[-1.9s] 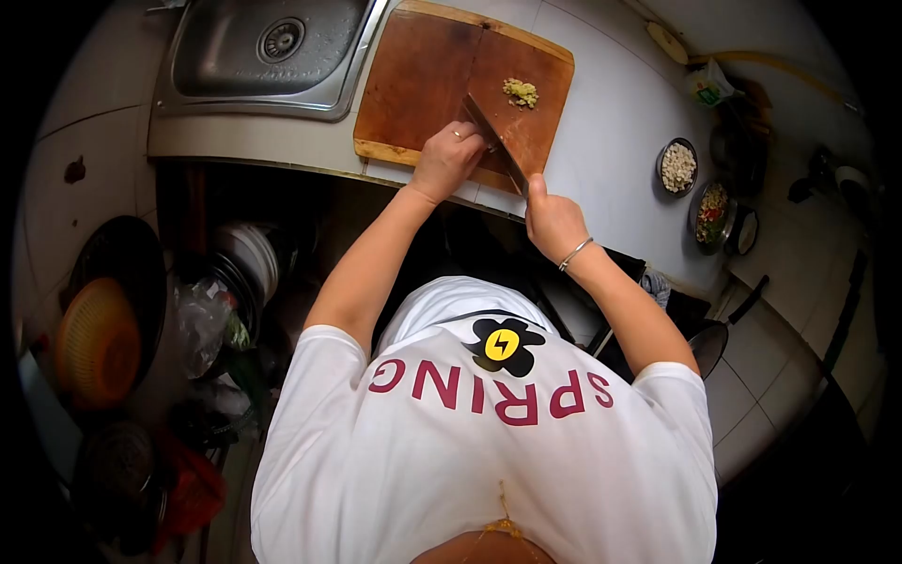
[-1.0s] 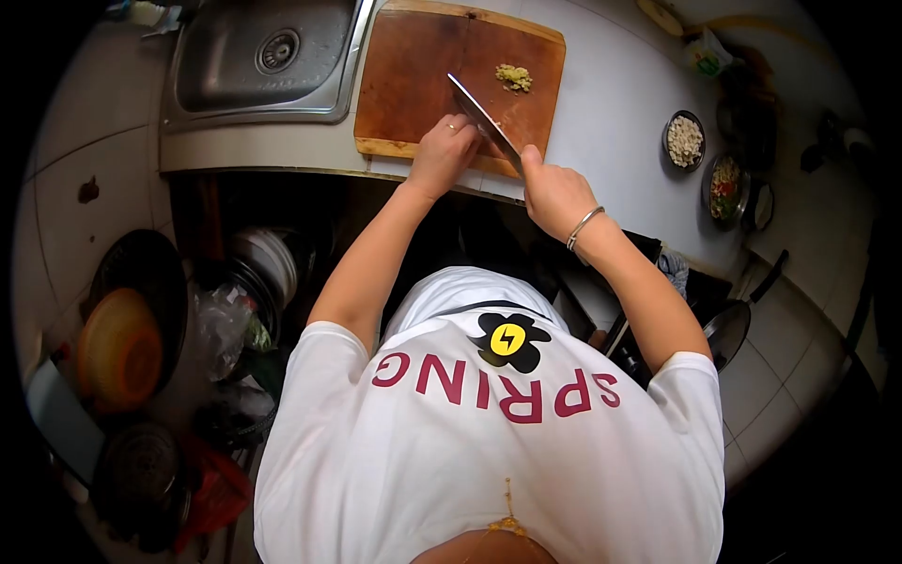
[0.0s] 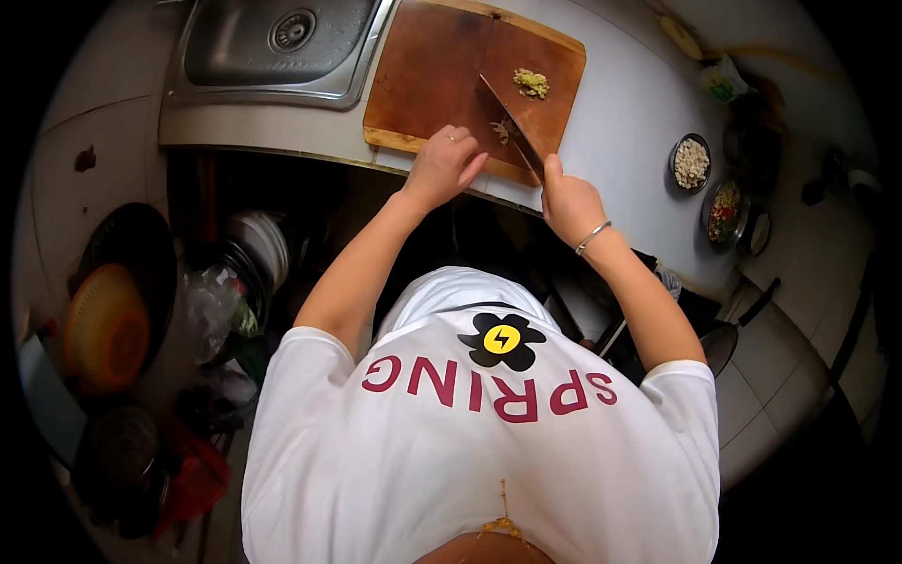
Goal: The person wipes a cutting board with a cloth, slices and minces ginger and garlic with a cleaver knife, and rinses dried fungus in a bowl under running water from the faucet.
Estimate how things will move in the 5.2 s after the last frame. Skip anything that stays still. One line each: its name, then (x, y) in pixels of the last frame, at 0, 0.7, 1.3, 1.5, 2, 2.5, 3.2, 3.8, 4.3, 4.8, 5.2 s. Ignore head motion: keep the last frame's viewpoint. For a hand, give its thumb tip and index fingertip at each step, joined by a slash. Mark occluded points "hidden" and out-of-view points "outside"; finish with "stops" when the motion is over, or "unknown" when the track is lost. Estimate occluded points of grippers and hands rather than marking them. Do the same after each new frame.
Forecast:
steel cleaver knife: (513, 130) (506, 128) (504, 125) (518, 129) (510, 127) (520, 129) (516, 128) (539, 136) (544, 135) (541, 134) (552, 142)
left hand: (481, 155)/(472, 153) (478, 155)/(470, 156) (478, 156)/(469, 156) (477, 155)/(470, 155) (479, 155)/(470, 154) (476, 156)/(469, 156) (476, 156)/(469, 156) (510, 145)/(517, 125) (499, 159)/(509, 141) (483, 149)/(495, 128) (564, 227)/(555, 159)

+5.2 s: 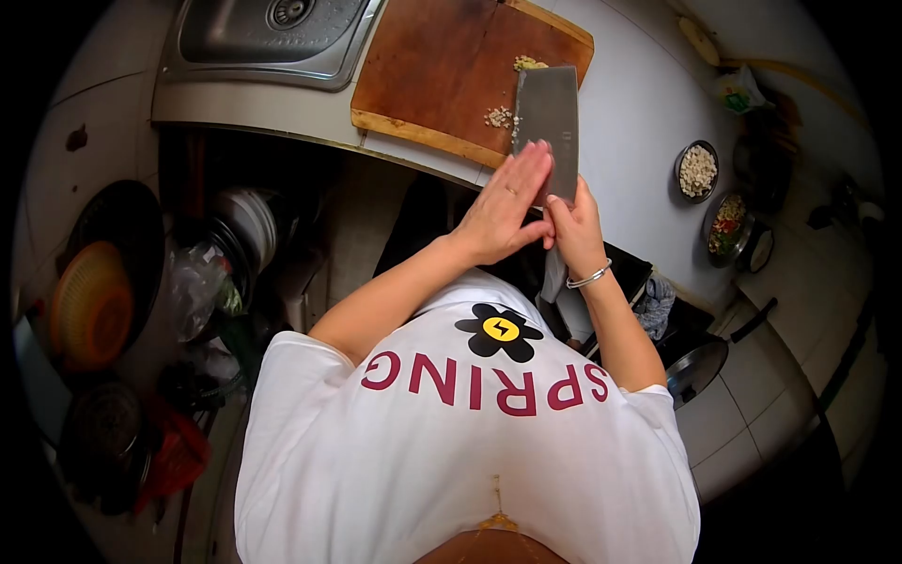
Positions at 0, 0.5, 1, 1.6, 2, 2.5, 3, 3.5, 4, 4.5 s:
steel cleaver knife: (550, 137) (539, 152) (508, 147) (594, 143) (578, 128) (571, 128) (556, 122) (533, 147) (563, 156) (577, 140)
minced yellow ginger: (528, 63) (528, 63) (528, 63) (528, 63) (529, 73) (517, 94) (500, 117) stops
left hand: (554, 229)/(551, 155) (436, 111)/(491, 106) (535, 214)/(546, 179) (498, 72)/(506, 82) (501, 69)/(507, 66) (499, 77)/(512, 69) (464, 96)/(482, 91) (478, 119)/(491, 107) (539, 210)/(547, 142) (567, 168)/(568, 103)
right hand: (549, 195)/(548, 178) (552, 212)/(548, 184) (552, 227)/(531, 198) (622, 210)/(618, 176) (623, 187)/(612, 153) (617, 192)/(605, 155) (608, 184)/(594, 152) (590, 208)/(576, 176) (576, 219)/(564, 209) (591, 199)/(581, 189)

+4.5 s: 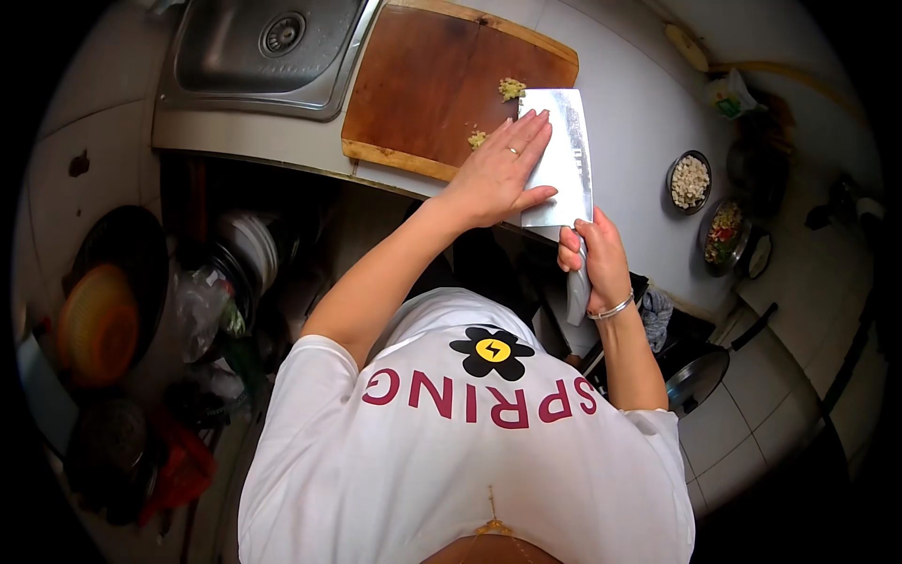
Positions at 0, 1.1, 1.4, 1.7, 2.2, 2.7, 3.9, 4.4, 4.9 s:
steel cleaver knife: (561, 162) (519, 191) (534, 198) (549, 196) (538, 132) (544, 129) (623, 29) outside outside
wooden cutting board: (457, 90) (457, 90) (457, 90) (457, 90) (457, 90) (466, 95) (537, 50) stops
left hand: (552, 191)/(550, 126) (389, 140)/(458, 137) (396, 136)/(460, 131) (477, 198)/(492, 151) (442, 177)/(451, 149) (391, 170)/(405, 122) outside (448, 67)/(463, 67) (378, 215)/(410, 199)
right hand: (576, 221)/(566, 212) (555, 247)/(556, 250) (565, 255)/(566, 253) (574, 258)/(575, 262) (584, 189)/(584, 182) (587, 189)/(579, 164) (653, 98)/(637, 66) (598, 13)/outside (389, 241)/(365, 216)

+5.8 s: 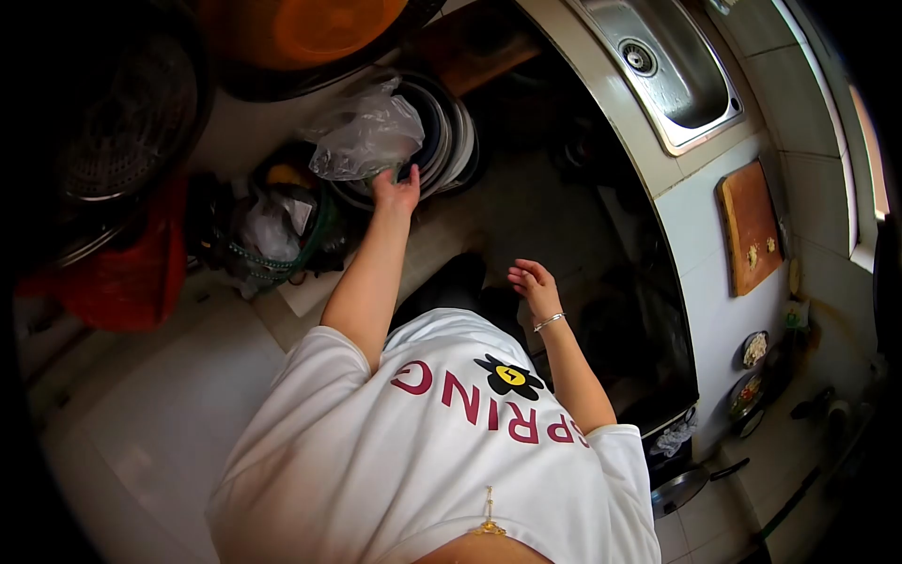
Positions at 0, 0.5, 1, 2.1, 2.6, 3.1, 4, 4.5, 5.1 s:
small white bowl: hidden hidden (457, 549) (457, 549) (453, 540) (563, 463) hidden hidden hidden
left hand: (386, 165)/(401, 163) (379, 151)/(389, 150) (394, 138)/(398, 139) (472, 193)/(472, 184) (531, 406)/(540, 399) (557, 447)/(579, 439) (702, 201)/(700, 192) (572, 264)/(582, 255) (553, 321)/(557, 321)
right hand: (522, 270)/(515, 261) (535, 296)/(533, 286) (553, 333)/(552, 324) (450, 530)/(451, 526) (443, 532)/(448, 532) (547, 462)/(565, 454) (519, 379)/(517, 376) (523, 393)/(522, 392) (515, 381)/(515, 382)

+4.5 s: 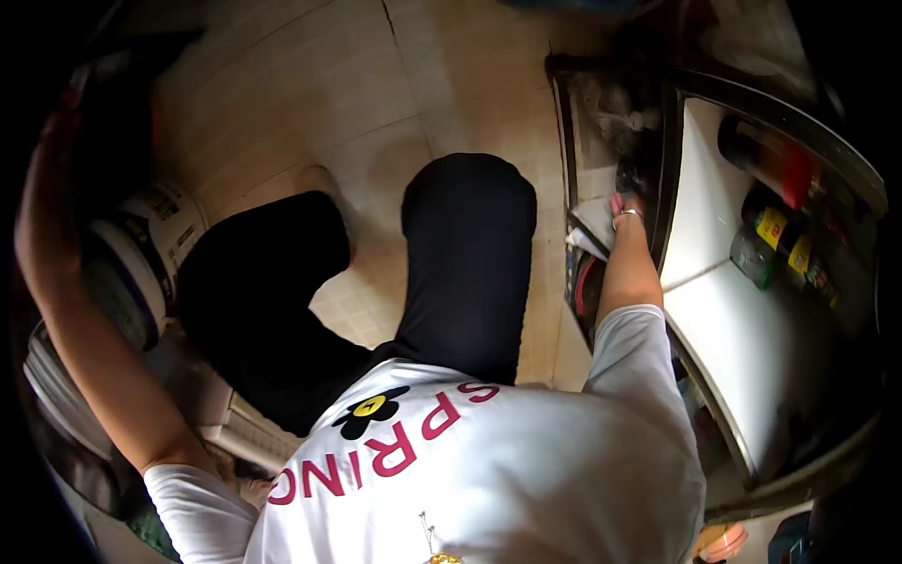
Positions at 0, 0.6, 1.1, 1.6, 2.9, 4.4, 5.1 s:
small clear bag of dried fungus: (630, 180) (607, 186) hidden hidden hidden hidden hidden
right hand: (632, 192)/(631, 190) (603, 192)/(605, 192) unknown

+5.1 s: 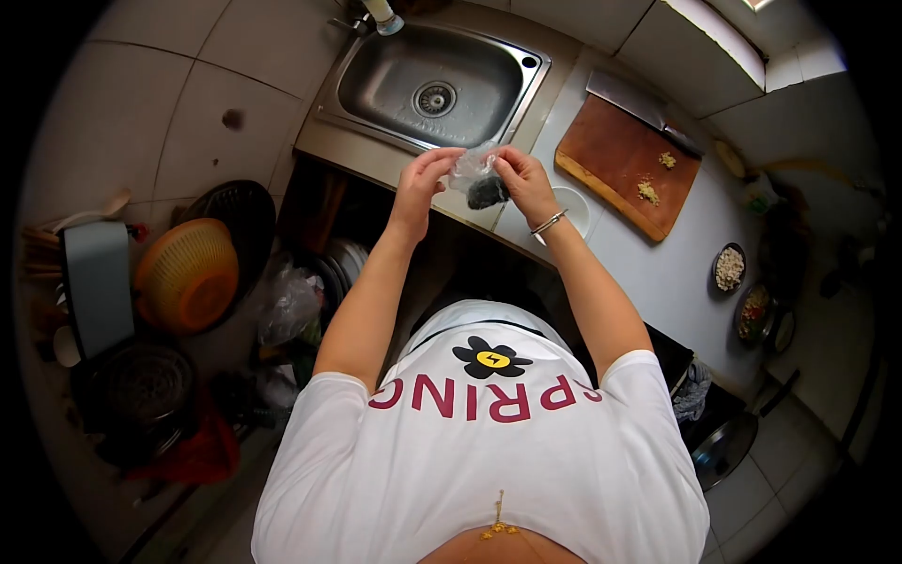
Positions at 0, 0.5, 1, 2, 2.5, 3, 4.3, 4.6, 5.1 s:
small white bowl: (568, 214) (568, 214) (568, 214) (568, 214) (568, 214) (568, 214) (552, 231) (456, 136) (419, 57)
small clear bag of dried fungus: (481, 178) (498, 175) (495, 169) (523, 165) (526, 163) (537, 157) (553, 154) stops
handful of dried black fungus: hidden hidden hidden hidden hidden hidden (548, 228) (448, 139) (411, 62)
left hand: (457, 166)/(464, 159) (466, 156)/(468, 160) (485, 175)/(484, 176) (514, 184)/(510, 156) (510, 176)/(508, 157) (521, 170)/(513, 160) (489, 160)/(478, 140) (375, 62)/(370, 66) (344, 25)/(350, 29)
right hand: (491, 161)/(483, 161) (531, 180)/(530, 165) (494, 191)/(493, 190) (524, 169)/(529, 161) (530, 159)/(536, 154) (555, 157)/(555, 151) (568, 238)/(562, 218) (474, 148)/(470, 126) (424, 66)/(430, 50)

